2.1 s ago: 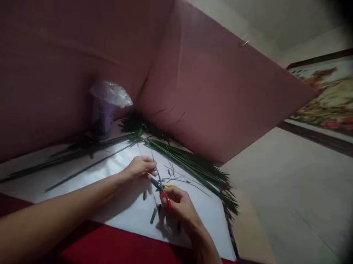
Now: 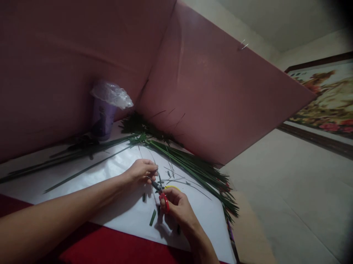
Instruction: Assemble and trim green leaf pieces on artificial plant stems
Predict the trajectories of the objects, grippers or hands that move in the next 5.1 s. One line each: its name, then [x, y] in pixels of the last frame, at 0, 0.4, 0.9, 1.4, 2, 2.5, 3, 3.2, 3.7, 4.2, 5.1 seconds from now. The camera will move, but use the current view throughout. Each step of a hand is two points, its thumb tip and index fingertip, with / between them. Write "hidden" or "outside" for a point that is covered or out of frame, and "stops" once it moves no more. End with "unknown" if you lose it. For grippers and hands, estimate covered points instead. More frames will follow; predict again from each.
small red-handled scissors: [163, 195] [163, 195] [162, 195] [162, 195] [162, 194] [170, 190] [157, 179] stops
woven green leaf piece on a long stem: [140, 139] [141, 139] [142, 140] [142, 141] [142, 141] [142, 140] [145, 142] [146, 143] [151, 148] [153, 143] [149, 143]
left hand: [162, 166]/[156, 170] [162, 168]/[157, 171] [161, 167]/[156, 170] [162, 168]/[157, 171] [161, 169]/[157, 171] [160, 166]/[157, 170] [161, 168]/[159, 172] [162, 169]/[160, 174] [163, 170]/[161, 177] [155, 160]/[155, 164] [154, 147]/[156, 155]
right hand: [160, 200]/[162, 195] [159, 200]/[162, 196] [159, 200]/[161, 195] [159, 198]/[161, 195] [159, 198]/[161, 196] [171, 191]/[168, 185] [172, 190]/[167, 184] [168, 192]/[166, 186] [171, 204]/[168, 196] unknown

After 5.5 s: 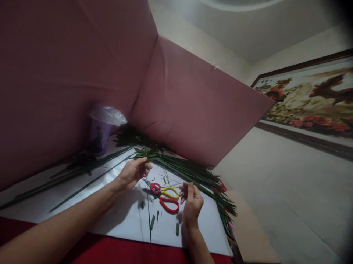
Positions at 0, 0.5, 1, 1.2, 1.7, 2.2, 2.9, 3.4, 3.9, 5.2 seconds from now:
woven green leaf piece on a long stem: [147, 154] [148, 156] [142, 153] [144, 155] [155, 169] [160, 176] [161, 175] [161, 175] [161, 176] [158, 170]
thin green leaf strip: [180, 186] [167, 177] [168, 178] [169, 178] [169, 180] [169, 180] [167, 179] [167, 180] [165, 182] [178, 181]
left hand: [148, 159]/[151, 164] [151, 161]/[150, 169] [147, 157]/[146, 165] [147, 159]/[146, 166] [158, 173]/[156, 179] [162, 181]/[159, 184] [162, 184]/[162, 186] [162, 180]/[159, 188] [162, 181]/[160, 185] [156, 171]/[154, 179]
right hand: [189, 183]/[182, 185] [172, 179]/[168, 180] [148, 174]/[145, 172] [153, 170]/[152, 171] [174, 178]/[173, 179] [171, 181]/[170, 180] [170, 182]/[169, 181] [170, 185]/[168, 184] [167, 187]/[166, 187] [180, 187]/[183, 187]

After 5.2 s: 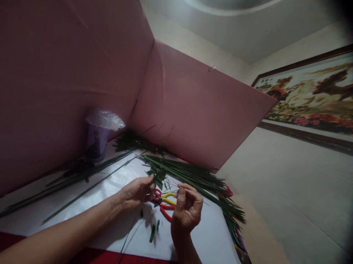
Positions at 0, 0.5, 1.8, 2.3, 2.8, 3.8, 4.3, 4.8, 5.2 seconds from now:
woven green leaf piece on a long stem: [157, 175] [154, 175] [154, 177] [154, 177] [154, 183] [160, 179] stops
thin green leaf strip: [178, 187] [161, 189] [161, 187] [164, 186] stops
left hand: [155, 176]/[152, 185] [154, 179]/[146, 190] [158, 186]/[147, 192] [158, 186]/[146, 193] [161, 187]/[160, 193] [161, 186]/[163, 188] [162, 187]/[162, 189] [162, 186]/[164, 190] [162, 184]/[163, 192]
right hand: [180, 193]/[183, 193] [164, 198]/[165, 196] [164, 196]/[163, 195] [167, 194]/[167, 192] [166, 193]/[165, 192] [165, 195]/[165, 195] stops

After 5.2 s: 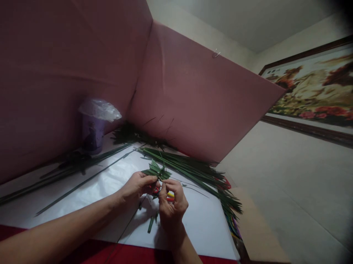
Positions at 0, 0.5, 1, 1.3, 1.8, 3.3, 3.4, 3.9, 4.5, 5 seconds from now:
left hand: [160, 177]/[161, 185] [159, 176]/[160, 184] [158, 177]/[159, 183] [159, 176]/[160, 184] [160, 177]/[159, 185] [160, 178]/[159, 186] [160, 178]/[159, 186] [160, 176]/[160, 185] [159, 177]/[157, 180] [157, 177]/[156, 176]

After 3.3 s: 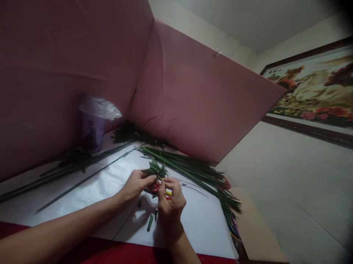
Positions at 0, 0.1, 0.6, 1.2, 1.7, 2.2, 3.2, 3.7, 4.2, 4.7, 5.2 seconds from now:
left hand: [159, 177]/[158, 185] [159, 177]/[158, 185] [159, 175]/[160, 184] [158, 176]/[157, 179] [157, 176]/[155, 175] stops

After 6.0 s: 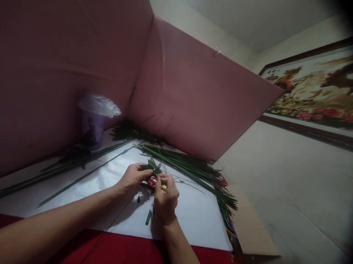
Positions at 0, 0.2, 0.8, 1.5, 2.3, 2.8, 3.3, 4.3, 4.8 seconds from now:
thin green leaf strip: [158, 175] [158, 174] [157, 175] [158, 175] [161, 176] [159, 177] [171, 172] [160, 177] [151, 180]
right hand: [160, 178]/[158, 178] [160, 178]/[158, 178] [158, 180]/[155, 182] [159, 180]/[157, 179] [163, 181]/[161, 183] [161, 182]/[159, 184] [173, 173]/[171, 175] [125, 208]/[118, 207] [143, 190]/[136, 201]

